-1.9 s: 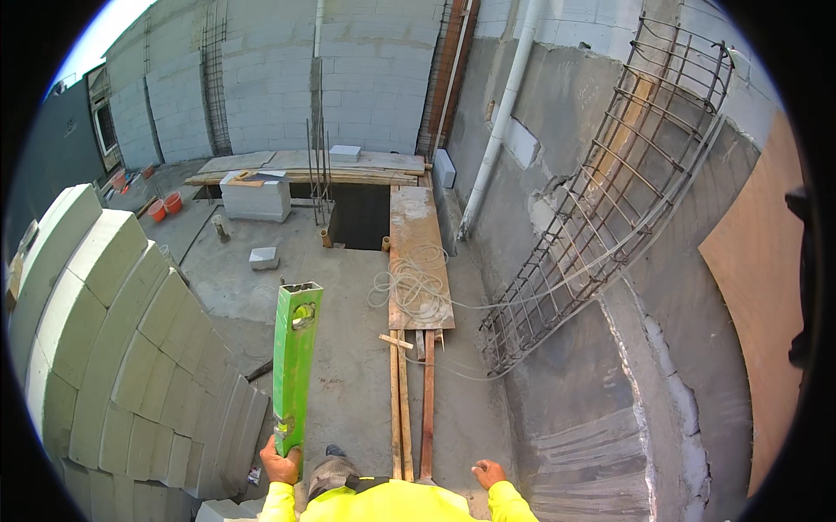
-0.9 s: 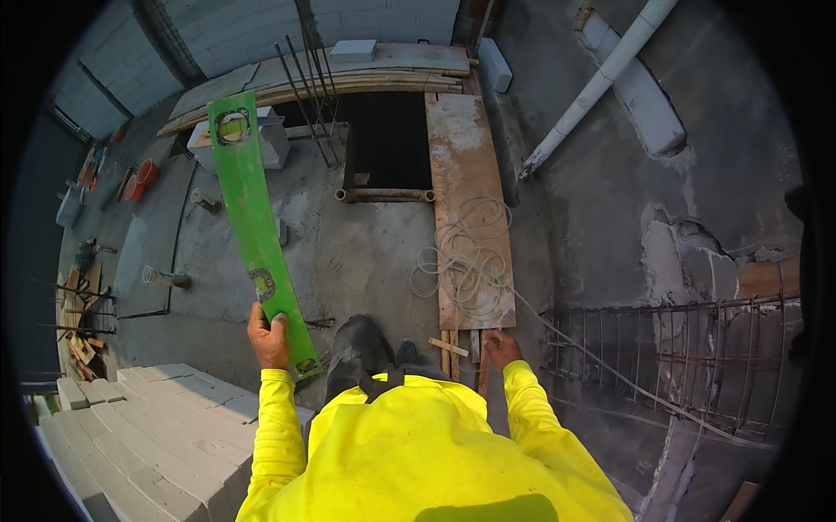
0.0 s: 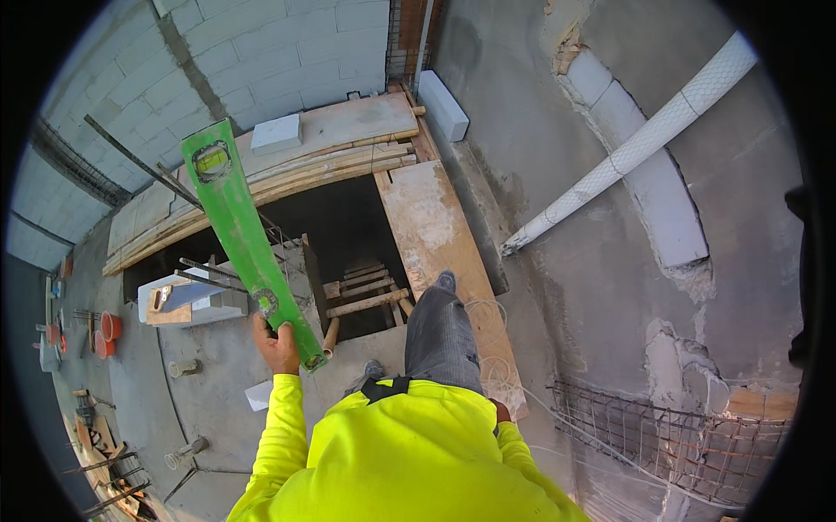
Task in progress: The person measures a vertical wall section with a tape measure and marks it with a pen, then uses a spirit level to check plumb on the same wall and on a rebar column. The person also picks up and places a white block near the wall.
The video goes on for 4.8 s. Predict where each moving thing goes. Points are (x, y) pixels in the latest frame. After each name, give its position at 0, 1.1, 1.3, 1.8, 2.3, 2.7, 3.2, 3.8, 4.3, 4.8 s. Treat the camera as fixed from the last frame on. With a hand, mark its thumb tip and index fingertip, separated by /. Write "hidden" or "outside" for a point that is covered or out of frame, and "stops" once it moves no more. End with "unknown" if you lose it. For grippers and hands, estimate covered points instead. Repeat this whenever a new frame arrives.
green spirit level: (253, 258) (355, 46) (358, 23) outside (409, 9) (403, 20) stops
left hand: (282, 321)/(277, 309) (377, 67)/(372, 60) (383, 42)/(377, 37) (407, 14)/(402, 7) (416, 24)/(414, 19) (410, 34)/(408, 32) (409, 37)/(406, 35) (413, 38)/(410, 35) stops
right hand: (478, 408)/(478, 401) (579, 25)/(586, 15) (581, 30)/(587, 22) (577, 34)/(585, 26) (490, 71)/(499, 71) (422, 114)/(432, 116) (408, 118)/(416, 123) stops

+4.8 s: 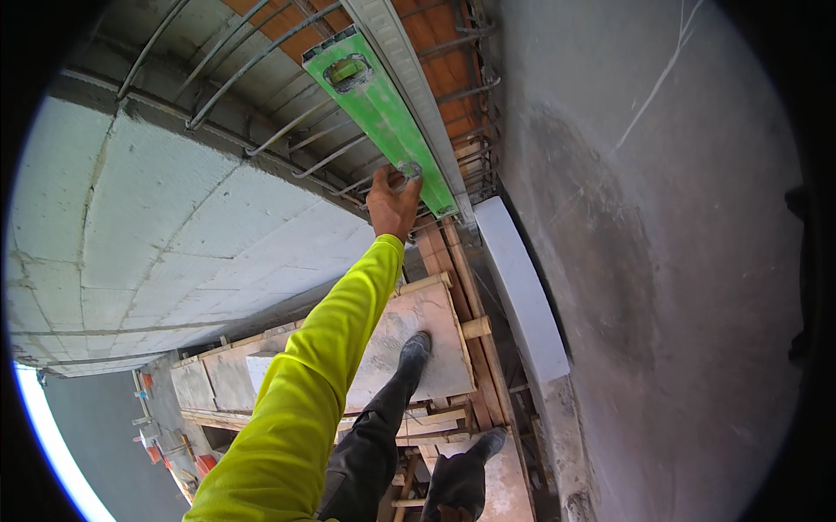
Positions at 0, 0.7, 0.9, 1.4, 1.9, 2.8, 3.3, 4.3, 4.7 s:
green spirit level: (388, 127) (388, 128) (388, 130) (394, 106) (395, 107) (389, 109) (391, 107) stops
left hand: (416, 178)/(396, 167) (323, 84)/(313, 68) (342, 76)/(337, 64) (356, 73)/(346, 54) (358, 74)/(343, 56) (350, 78)/(339, 56) (348, 75)/(335, 53) (358, 74)/(337, 48) (356, 73)/(333, 42)
right hand: (423, 519)/(436, 506) (467, 439)/(485, 418) (468, 310)/(492, 279) (417, 182)/(458, 147) (423, 183)/(460, 146) (421, 182)/(459, 147) (421, 183)/(460, 147) (429, 204)/(468, 173) (430, 203)/(468, 172)

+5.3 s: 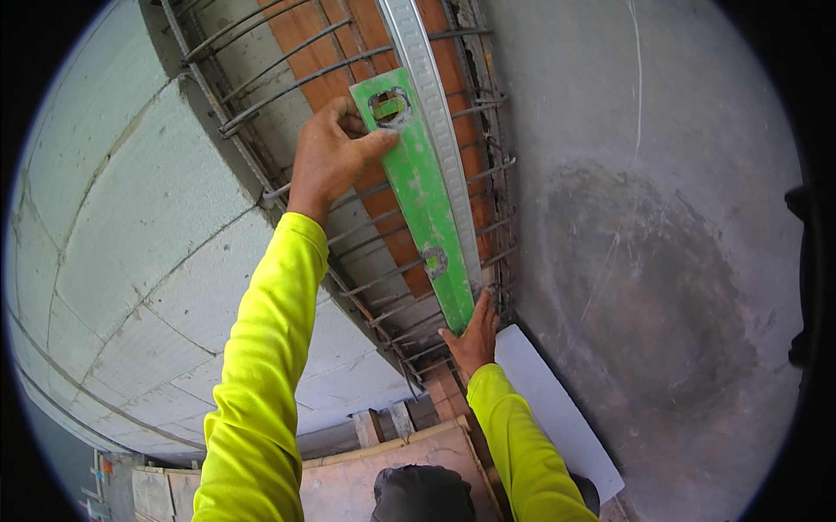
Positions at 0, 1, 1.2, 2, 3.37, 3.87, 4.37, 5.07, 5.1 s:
green spirit level: (419, 202) (413, 218) (412, 214) (404, 191) (421, 184) stops
left hand: (391, 135)/(371, 113) (373, 114)/(357, 101) (368, 110)/(355, 99) (382, 125)/(366, 115) (294, 68)/(281, 51) unknown
right hand: (445, 329)/(486, 286) (444, 333)/(476, 316) (440, 331)/(472, 314) (441, 323)/(473, 305) (509, 41)/(497, 39) unknown

